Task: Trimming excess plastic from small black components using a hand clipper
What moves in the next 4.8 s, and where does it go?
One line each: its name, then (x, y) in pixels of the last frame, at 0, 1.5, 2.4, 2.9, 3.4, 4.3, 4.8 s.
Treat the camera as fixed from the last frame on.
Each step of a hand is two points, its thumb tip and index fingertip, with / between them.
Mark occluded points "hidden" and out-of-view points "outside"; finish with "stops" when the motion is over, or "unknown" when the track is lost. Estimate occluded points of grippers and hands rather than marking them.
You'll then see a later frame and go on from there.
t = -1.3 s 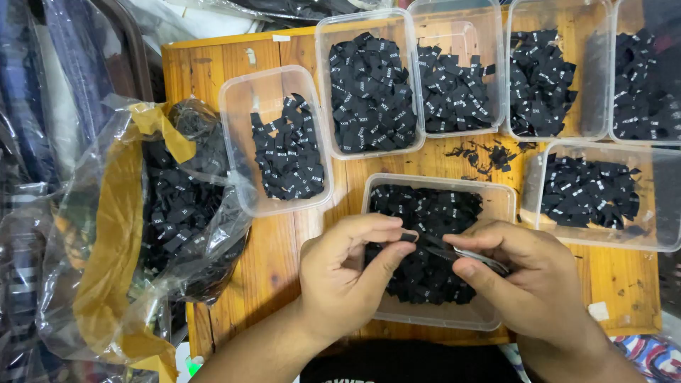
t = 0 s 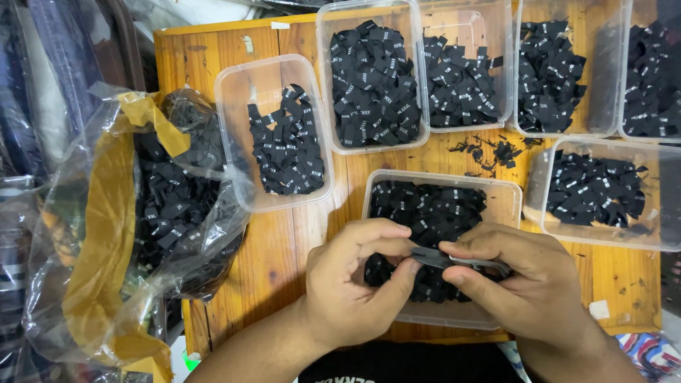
metal thread snips: (458, 262) (453, 268) (454, 268) (453, 271) (452, 271) (489, 248) (493, 247)
small black size label: (411, 253) (416, 260) (417, 260) (416, 263) (417, 265) (410, 244) (420, 239)
left hand: (414, 259)/(405, 230) (416, 263)/(420, 257) (417, 260)/(420, 258) (417, 263)/(421, 260) (418, 267)/(419, 262) (400, 256)/(403, 250) (403, 253)/(415, 238)
right hand: (446, 276)/(447, 251) (443, 285)/(449, 255) (442, 283)/(446, 255) (441, 286)/(446, 256) (440, 287)/(446, 255) (481, 260)/(487, 230) (485, 261)/(490, 228)

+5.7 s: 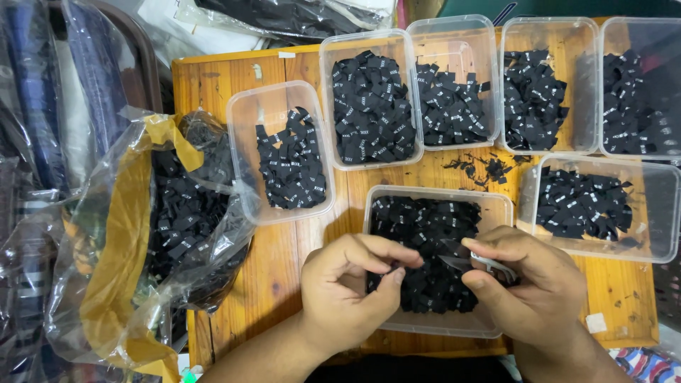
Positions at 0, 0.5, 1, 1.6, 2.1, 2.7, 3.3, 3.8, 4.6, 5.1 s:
metal thread snips: (478, 263) (472, 266) (453, 267) (447, 270) (445, 272) (451, 269) (463, 262) (498, 247) (535, 233) (534, 232)
small black size label: (398, 266) (401, 247) (404, 251) (406, 261) (406, 263) (409, 263) (410, 255) (367, 199) hidden hidden
left hand: (400, 270)/(383, 273) (401, 258)/(391, 243) (398, 258)/(398, 249) (404, 265)/(405, 259) (406, 267)/(405, 260) (407, 266)/(408, 263) (404, 263)/(409, 251) (366, 214)/(367, 206) (428, 210)/(439, 200) (432, 281)/(434, 288)
right hand: (467, 275)/(472, 246) (463, 277)/(464, 249) (443, 280)/(444, 254) (438, 284)/(438, 257) (436, 284)/(436, 260) (442, 281)/(446, 259) (456, 279)/(457, 250) (480, 256)/(493, 225) (522, 239)/(536, 215) (516, 234)/(535, 209)

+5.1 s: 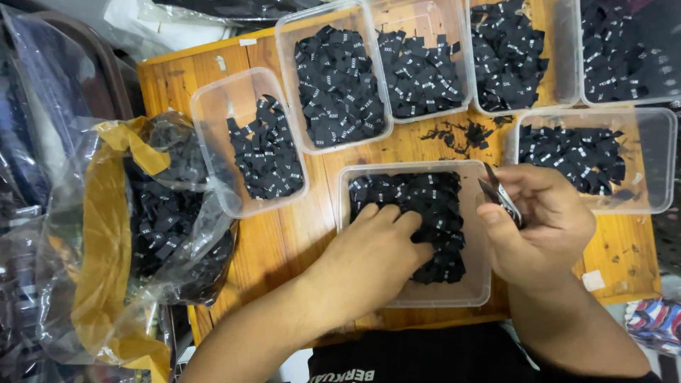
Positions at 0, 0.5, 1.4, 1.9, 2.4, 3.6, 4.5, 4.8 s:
metal thread snips: (503, 198) (498, 196) (494, 199) (468, 228) (501, 215) (446, 228) stops
small black size label: hidden hidden (387, 224) (420, 231) (451, 224) (414, 218) (423, 222) (426, 224)
left hand: (409, 257)/(412, 264) (369, 233)/(410, 203) (385, 227)/(426, 202) (409, 234)/(432, 200) (445, 271)/(449, 212) (415, 226)/(422, 219) (422, 232)/(426, 227) (422, 231)/(428, 229)
right hand: (484, 201)/(504, 174) (478, 199)/(497, 172) (474, 205)/(492, 176) (431, 241)/(432, 214) (456, 223)/(454, 225) (450, 242)/(432, 237) stops

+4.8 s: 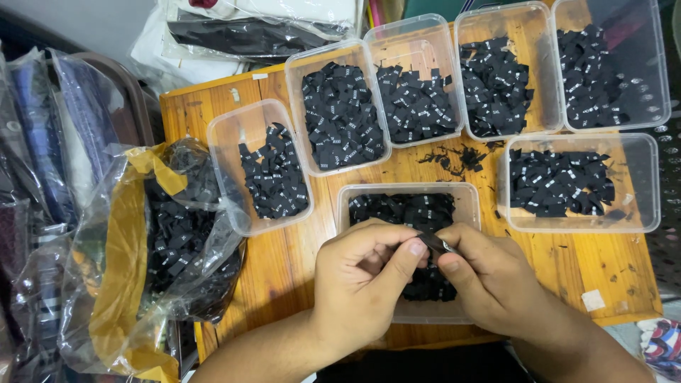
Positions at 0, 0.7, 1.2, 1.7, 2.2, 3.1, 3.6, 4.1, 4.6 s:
metal thread snips: (444, 246) (449, 240) (443, 246) (455, 234) (464, 242) (476, 245) (456, 247) (446, 248) (445, 249)
small black size label: (421, 237) (421, 234) (421, 237) (421, 235) (422, 252) (431, 244) (419, 237) (417, 235) (419, 242)
left hand: (418, 244)/(424, 243) (416, 245)/(422, 240) (418, 244)/(424, 242) (419, 244)/(425, 240) (429, 258)/(431, 216) (431, 257)/(426, 246) (417, 248)/(416, 234) (412, 243)/(417, 239) (416, 249)/(418, 244)
right hand: (443, 259)/(429, 256) (453, 253)/(438, 251) (444, 260)/(428, 257) (463, 245)/(444, 248) (442, 253)/(439, 242) (448, 247)/(445, 248) (474, 259)/(438, 256) (449, 264)/(429, 254) (443, 264)/(425, 254)

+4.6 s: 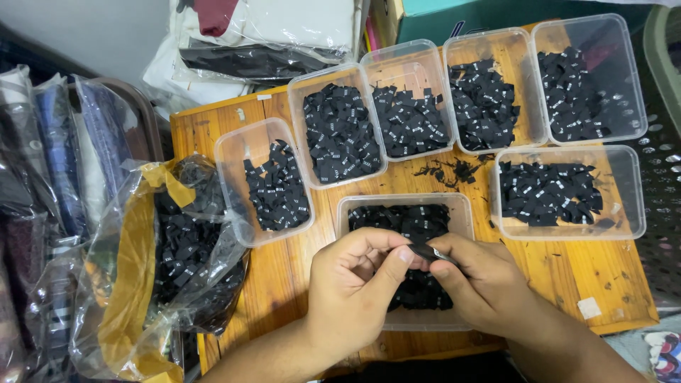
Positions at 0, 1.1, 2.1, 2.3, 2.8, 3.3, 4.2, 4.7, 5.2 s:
metal thread snips: (436, 254) (432, 254) (432, 255) (432, 256) (433, 254) (457, 238) (476, 147) (532, 210) (527, 222)
left hand: (408, 253)/(411, 248) (405, 252)/(407, 250) (406, 254)/(408, 251) (411, 256)/(411, 254) (409, 253)/(411, 254) (412, 256)/(408, 212) (356, 274)/(372, 271) (364, 260)/(374, 266) (380, 272)/(380, 279)
right hand: (435, 267)/(418, 260) (433, 267)/(419, 267) (434, 267)/(416, 267) (434, 268)/(424, 270) (435, 265)/(423, 267) (431, 247)/(430, 240) (467, 149)/(457, 129) (507, 189)/(502, 185) (505, 197)/(502, 192)

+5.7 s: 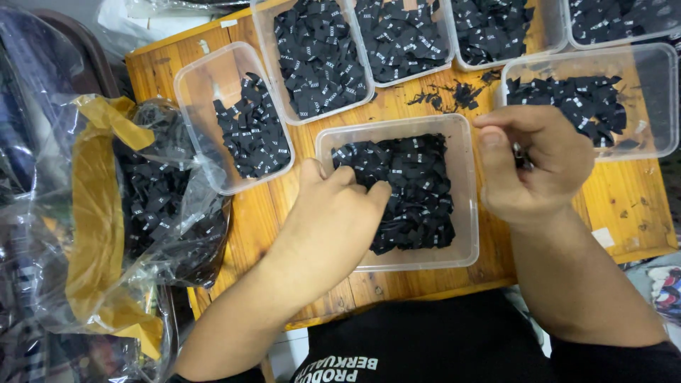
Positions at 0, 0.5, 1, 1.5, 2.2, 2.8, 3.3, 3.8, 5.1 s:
metal thread snips: (521, 155) (502, 150) (495, 166) (486, 169) (477, 168) (477, 170) (480, 172) (463, 209) (494, 193)
left hand: (360, 213)/(367, 210) (374, 205)/(398, 193) (392, 213)/(422, 201) (413, 233)/(418, 238) (398, 230)/(431, 220) (384, 225)/(411, 205) (414, 211)/(406, 216) (407, 205)/(409, 202) (407, 201)/(411, 184)
right hand: (491, 125)/(484, 120) (474, 124)/(466, 119) (465, 140)/(459, 133) (457, 146)/(452, 137) (448, 143)/(444, 135) (450, 146)/(445, 137) (448, 150)/(445, 138) (420, 208)/(424, 190) (428, 199)/(423, 190)

